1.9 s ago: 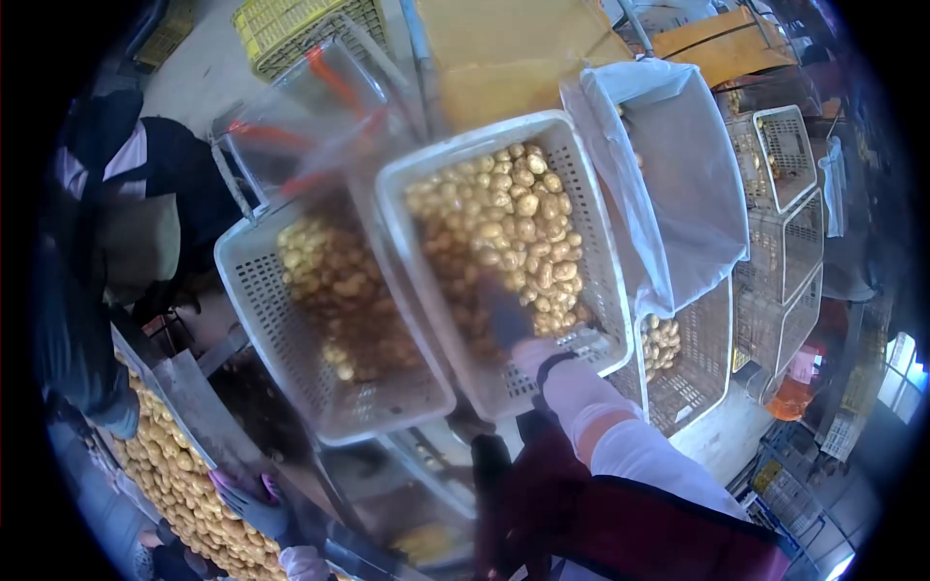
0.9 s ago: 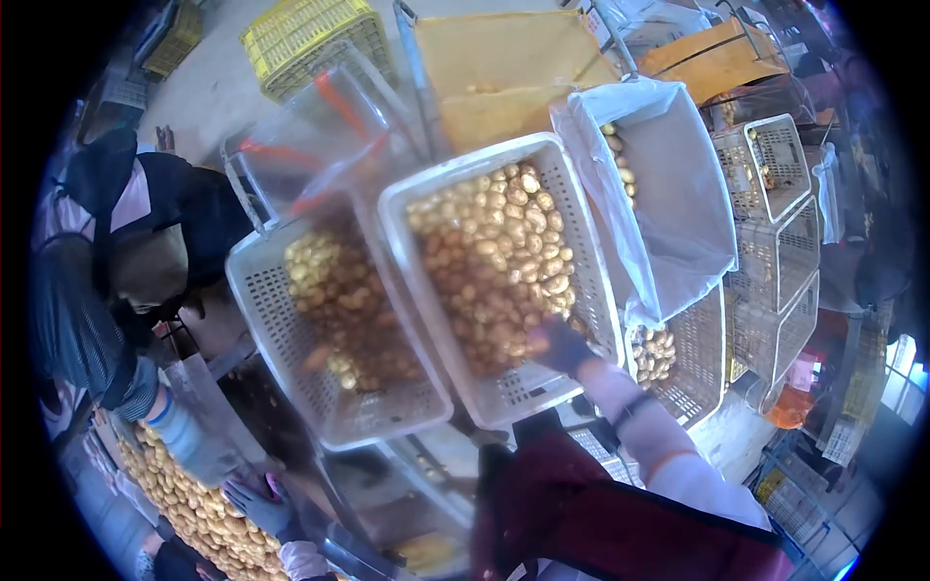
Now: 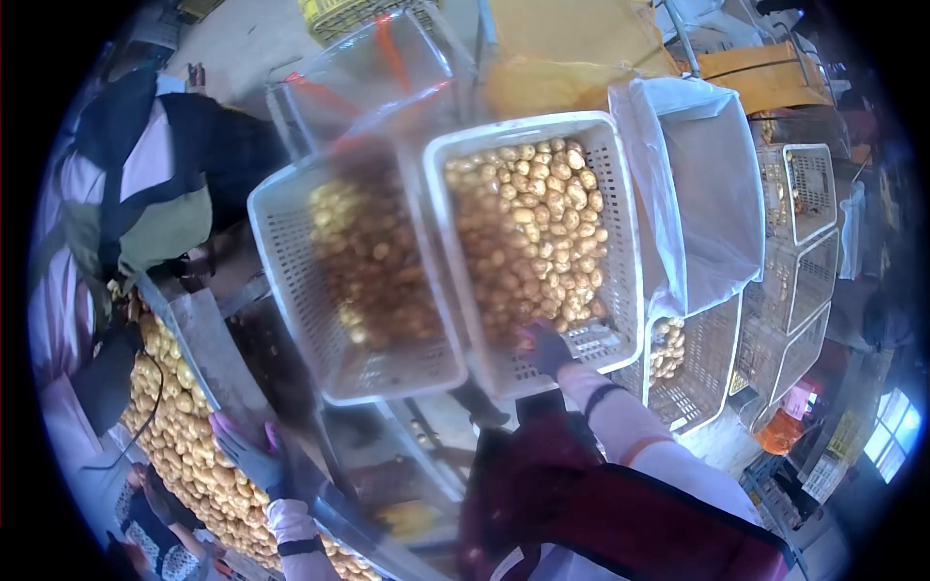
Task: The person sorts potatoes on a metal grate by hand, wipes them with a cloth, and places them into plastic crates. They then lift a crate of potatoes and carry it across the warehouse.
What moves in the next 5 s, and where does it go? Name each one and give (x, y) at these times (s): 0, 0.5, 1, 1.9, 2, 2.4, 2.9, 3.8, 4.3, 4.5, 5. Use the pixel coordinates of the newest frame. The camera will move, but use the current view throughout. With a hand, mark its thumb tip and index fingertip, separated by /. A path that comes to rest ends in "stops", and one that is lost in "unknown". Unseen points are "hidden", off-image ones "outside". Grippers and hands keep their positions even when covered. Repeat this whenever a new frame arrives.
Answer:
handful of potatoes: hidden hidden hidden hidden hidden hidden (242, 560) hidden hidden hidden outside
left hand: (264, 424)/(219, 416) (259, 447)/(208, 435) (294, 551)/(271, 541) (246, 527)/(235, 527) (251, 528)/(241, 528) (256, 537)/(251, 539) (251, 567)/(238, 557) (274, 552)/(262, 552) (290, 553)/(286, 549) (293, 560)/(289, 558) outside
right hand: (521, 350)/(525, 337) (662, 344)/(697, 343) (295, 505)/(264, 489) (259, 530)/(248, 515) (261, 526)/(250, 511) (240, 507)/(232, 501) (212, 545)/(231, 550) (237, 460)/(220, 456) (288, 521)/(276, 507) (282, 549)/(271, 535) (252, 579)/(262, 573)

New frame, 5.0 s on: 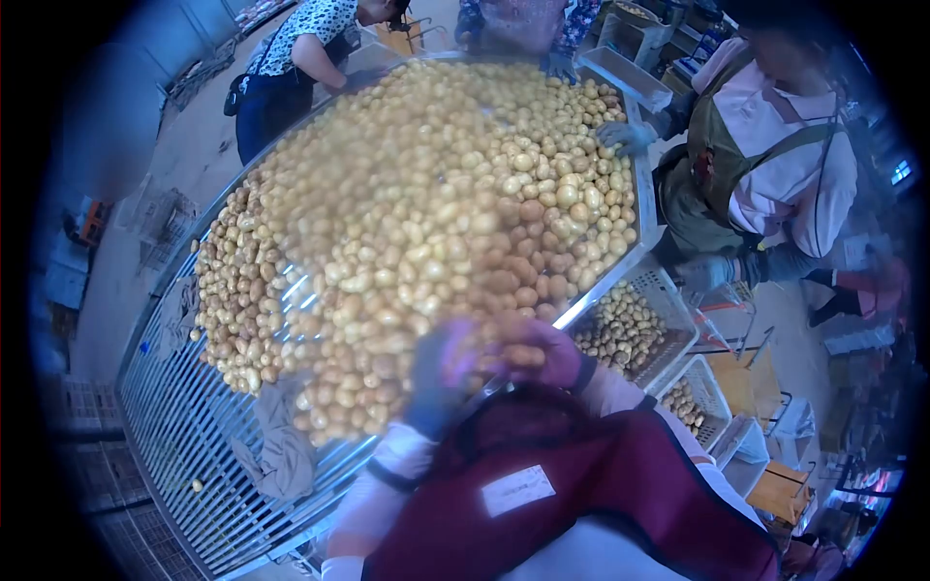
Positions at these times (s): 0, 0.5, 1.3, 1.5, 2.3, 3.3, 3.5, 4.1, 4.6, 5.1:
left hand: (493, 361)/(487, 328) (421, 328)/(412, 307) (356, 387)/(332, 372) (360, 355)/(340, 339) (366, 341)/(356, 333) (407, 382)/(381, 358) (398, 406)/(368, 387) (376, 360)/(338, 345) (309, 351)/(299, 339) (316, 353)/(301, 345)
right hand: (529, 328)/(500, 334) (684, 407)/(701, 390) (458, 374)/(446, 370) (468, 377)/(447, 366) (526, 301)/(492, 304) (690, 393)/(701, 388) (607, 334)/(616, 315) (416, 294)/(410, 290) (428, 301)/(413, 284) (380, 322)/(373, 316)

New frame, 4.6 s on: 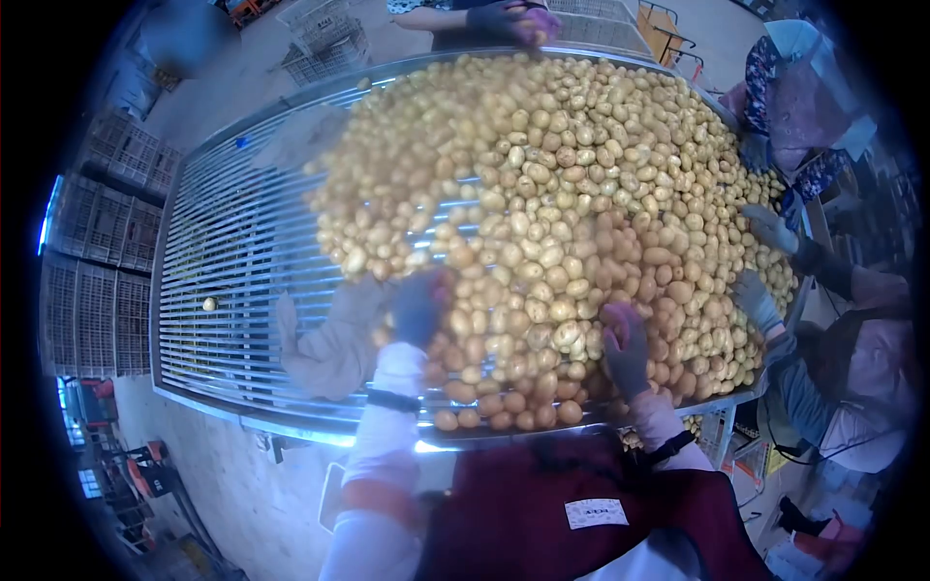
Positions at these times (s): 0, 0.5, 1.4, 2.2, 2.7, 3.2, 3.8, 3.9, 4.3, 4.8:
handful of potatoes: hidden hidden (684, 414) (679, 528) hidden hidden hidden hidden hidden hidden
left hand: (458, 290)/(452, 269) (455, 291)/(444, 271) (696, 421)/(706, 396) (585, 319)/(601, 311) (416, 324)/(418, 304) (467, 369)/(454, 339) (488, 354)/(476, 323) (486, 348)/(475, 318) (502, 299)/(497, 274) (435, 360)/(436, 342)
right hand: (607, 331)/(608, 308) (554, 319)/(550, 306) (660, 423)/(694, 390) (702, 528)/(696, 525) (696, 515)/(702, 522) (568, 342)/(564, 316) (509, 294)/(511, 291) (504, 293)/(506, 288) (551, 318)/(555, 303) (548, 321)/(547, 305)

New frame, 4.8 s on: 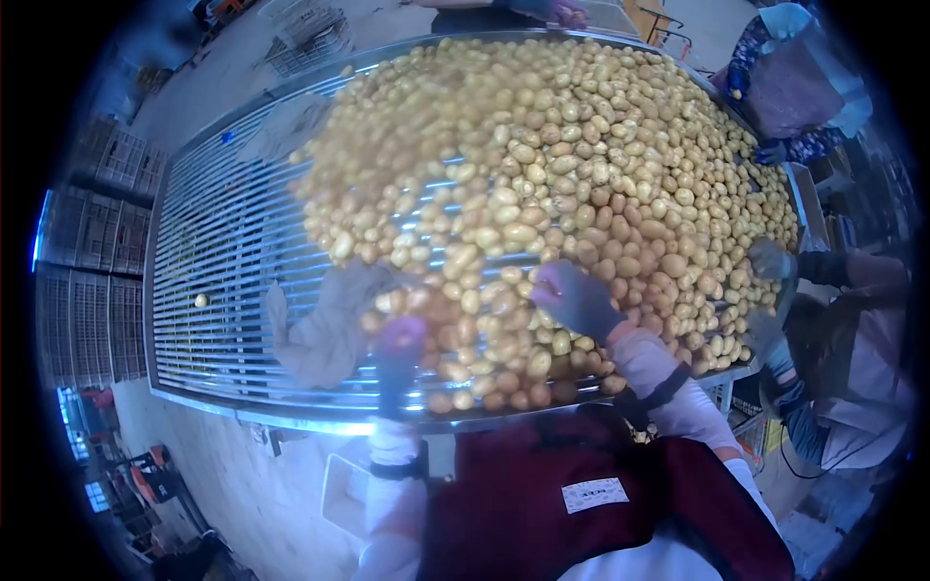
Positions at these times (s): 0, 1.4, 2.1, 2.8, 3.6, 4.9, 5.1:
handful of potatoes: hidden hidden hidden (390, 419) (642, 536) hidden hidden
left hand: (424, 341)/(425, 323) (463, 330)/(469, 318) (448, 309)/(446, 307) (371, 408)/(390, 400) (663, 523)/(660, 517) (403, 392)/(373, 368) (403, 392)/(373, 369)
right hand: (538, 297)/(536, 281) (609, 377)/(584, 344) (678, 493)/(681, 489) (465, 339)/(460, 340) outside/(677, 577) (430, 303)/(416, 282) (440, 302)/(426, 288)

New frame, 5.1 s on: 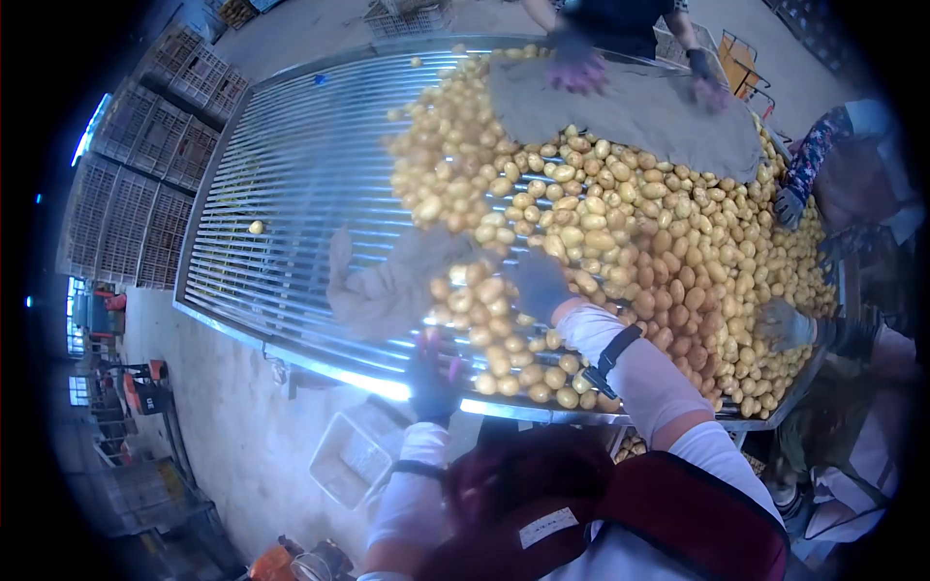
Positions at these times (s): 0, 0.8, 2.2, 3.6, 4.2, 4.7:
left hand: (456, 364)/(434, 333) (429, 350)/(424, 325) (423, 383)/(425, 363) (596, 421)/(624, 401) (508, 413)/(536, 399) (495, 429)/(514, 422)
right hand: (517, 286)/(506, 269) (454, 322)/(454, 305) (491, 381)/(494, 367) (402, 512)/(409, 513) (345, 482)/(345, 478) (391, 469)/(395, 467)

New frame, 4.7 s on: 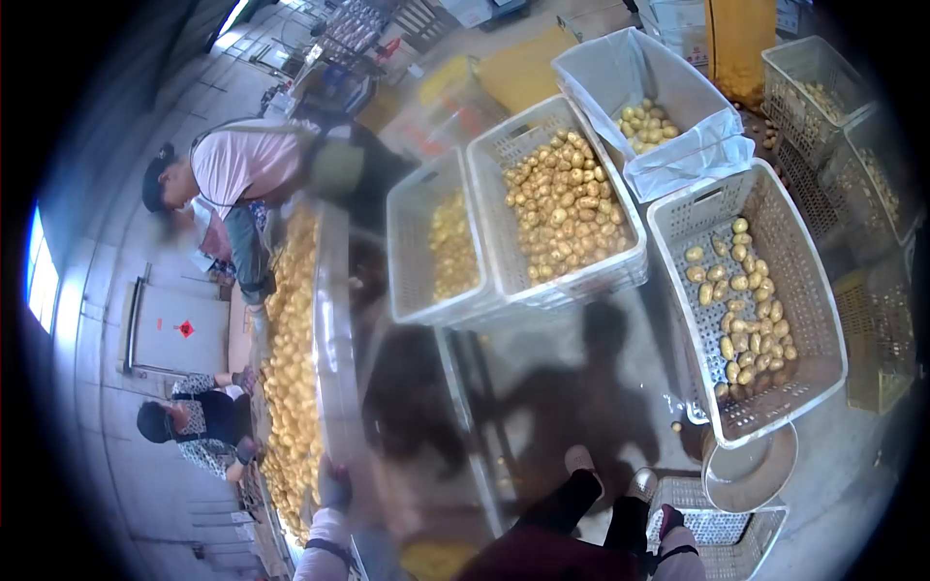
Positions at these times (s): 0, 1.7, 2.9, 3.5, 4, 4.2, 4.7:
empty white plastic crate: (719, 535) outside (269, 187) (289, 127) (352, 139) (367, 148) (384, 174)
left hand: (345, 461)/(334, 447) (328, 460)/(303, 449) (310, 313)/(322, 306) (332, 266)/(323, 250) (322, 271)/(329, 286) (323, 269)/(330, 286) (327, 282)/(332, 301)

